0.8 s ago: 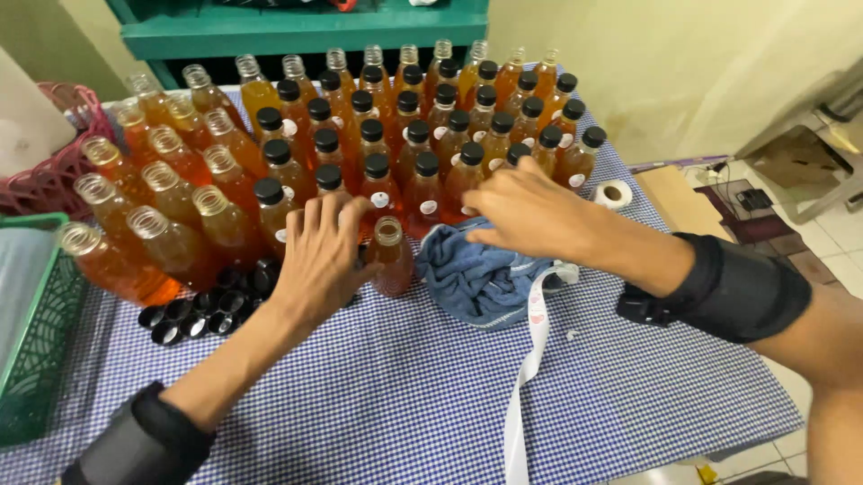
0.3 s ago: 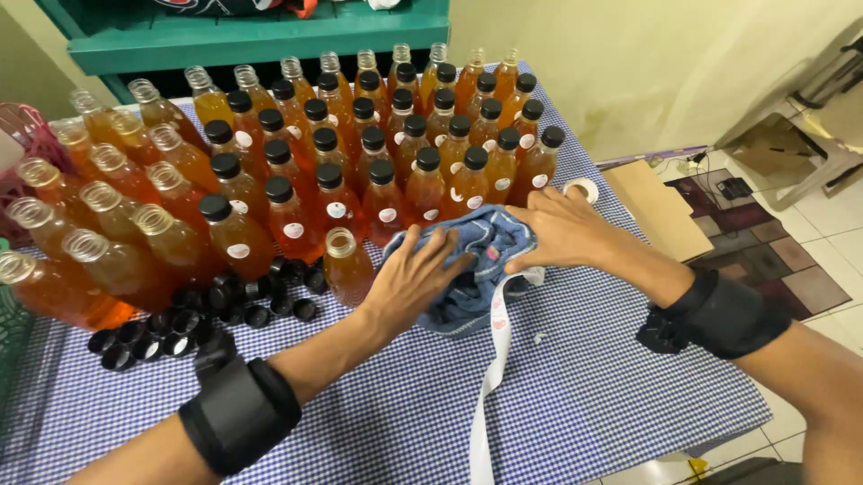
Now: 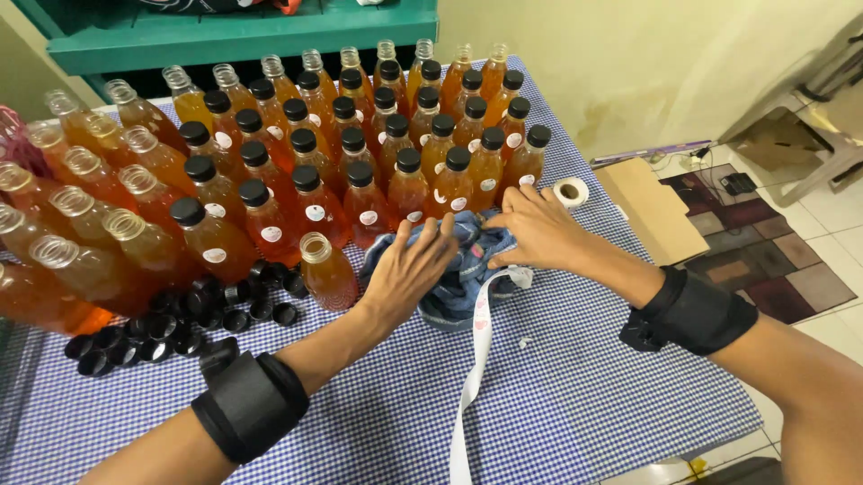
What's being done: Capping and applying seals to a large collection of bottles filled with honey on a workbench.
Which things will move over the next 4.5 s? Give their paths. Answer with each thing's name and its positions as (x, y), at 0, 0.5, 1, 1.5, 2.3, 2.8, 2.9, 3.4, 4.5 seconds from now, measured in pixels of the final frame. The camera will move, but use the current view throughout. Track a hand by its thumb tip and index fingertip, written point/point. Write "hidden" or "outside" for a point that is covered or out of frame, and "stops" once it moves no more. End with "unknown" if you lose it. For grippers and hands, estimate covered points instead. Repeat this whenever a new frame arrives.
blue cloth: (458, 269) (488, 253) (496, 251) (521, 236) stops
left hand: (422, 267)/(449, 235) (464, 234)/(483, 199) (453, 252)/(473, 206) (223, 346)/(211, 326) (128, 374)/(101, 341) (137, 358)/(123, 339) (137, 359)/(127, 337) (126, 339)/(103, 319) (328, 317)/(319, 276)
right hand: (494, 275)/(489, 229) (524, 251)/(522, 223) (539, 248)/(537, 209) (358, 320)/(335, 277) (174, 369)/(159, 330) (178, 337)/(165, 318) (177, 327)/(170, 319) (140, 326)/(141, 314) (291, 262)/(307, 233)

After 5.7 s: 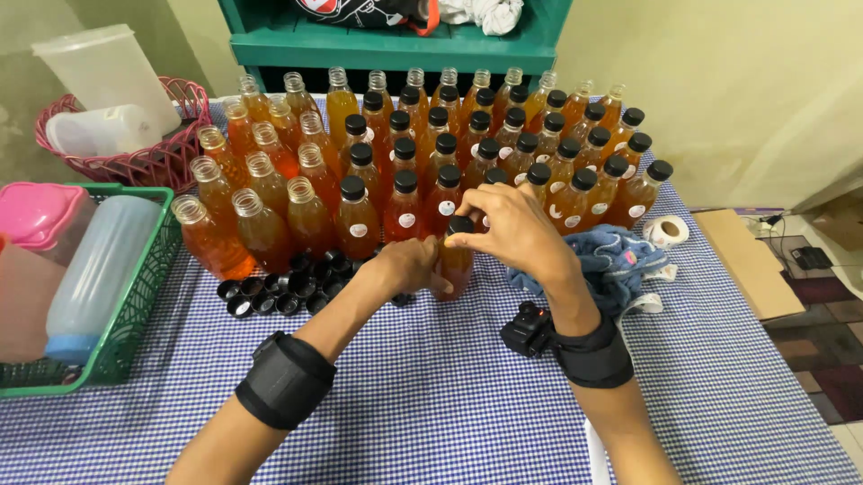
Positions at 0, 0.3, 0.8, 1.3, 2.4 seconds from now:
left hand: (448, 293)/(432, 254) (446, 293)/(430, 256) (446, 293)/(432, 261) (446, 273)/(437, 240) (448, 271)/(443, 241)
right hand: (451, 248)/(468, 217) (457, 247)/(463, 217) (460, 244)/(451, 213) (461, 244)/(449, 216) (454, 243)/(459, 214)

